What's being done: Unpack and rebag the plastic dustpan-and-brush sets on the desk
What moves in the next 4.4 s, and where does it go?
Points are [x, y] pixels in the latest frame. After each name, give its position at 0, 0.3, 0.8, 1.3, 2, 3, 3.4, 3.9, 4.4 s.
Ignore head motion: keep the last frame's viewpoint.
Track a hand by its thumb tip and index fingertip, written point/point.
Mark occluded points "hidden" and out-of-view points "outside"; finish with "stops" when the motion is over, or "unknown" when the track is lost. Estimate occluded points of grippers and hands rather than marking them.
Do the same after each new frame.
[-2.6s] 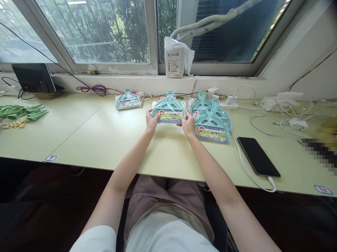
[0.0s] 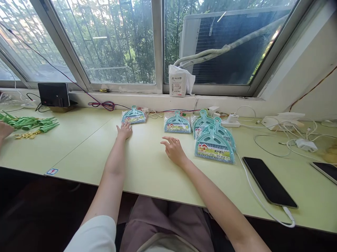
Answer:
teal dustpan-and-brush set: [134, 116] [134, 116] [135, 118] [139, 123] [159, 135] [162, 132] [157, 130] [166, 131] [166, 137]
clear plastic bag: [134, 118] [134, 118] [135, 119] [139, 124] [158, 138] [162, 133] [158, 132] [162, 130] [138, 128]
left hand: [131, 128]/[131, 123] [128, 124]/[123, 120] [128, 124]/[124, 124] [134, 132]/[130, 131] [155, 129]/[157, 129] [155, 126]/[157, 126] [150, 124]/[153, 124] [152, 124]/[157, 127] [125, 129]/[128, 127]
right hand: [168, 147]/[160, 144] [168, 148]/[160, 145] [167, 147]/[161, 146] [168, 148]/[161, 145] [178, 146]/[166, 135] [166, 145]/[165, 147] [168, 141]/[167, 143] [173, 137]/[177, 137] [174, 137]/[178, 138]

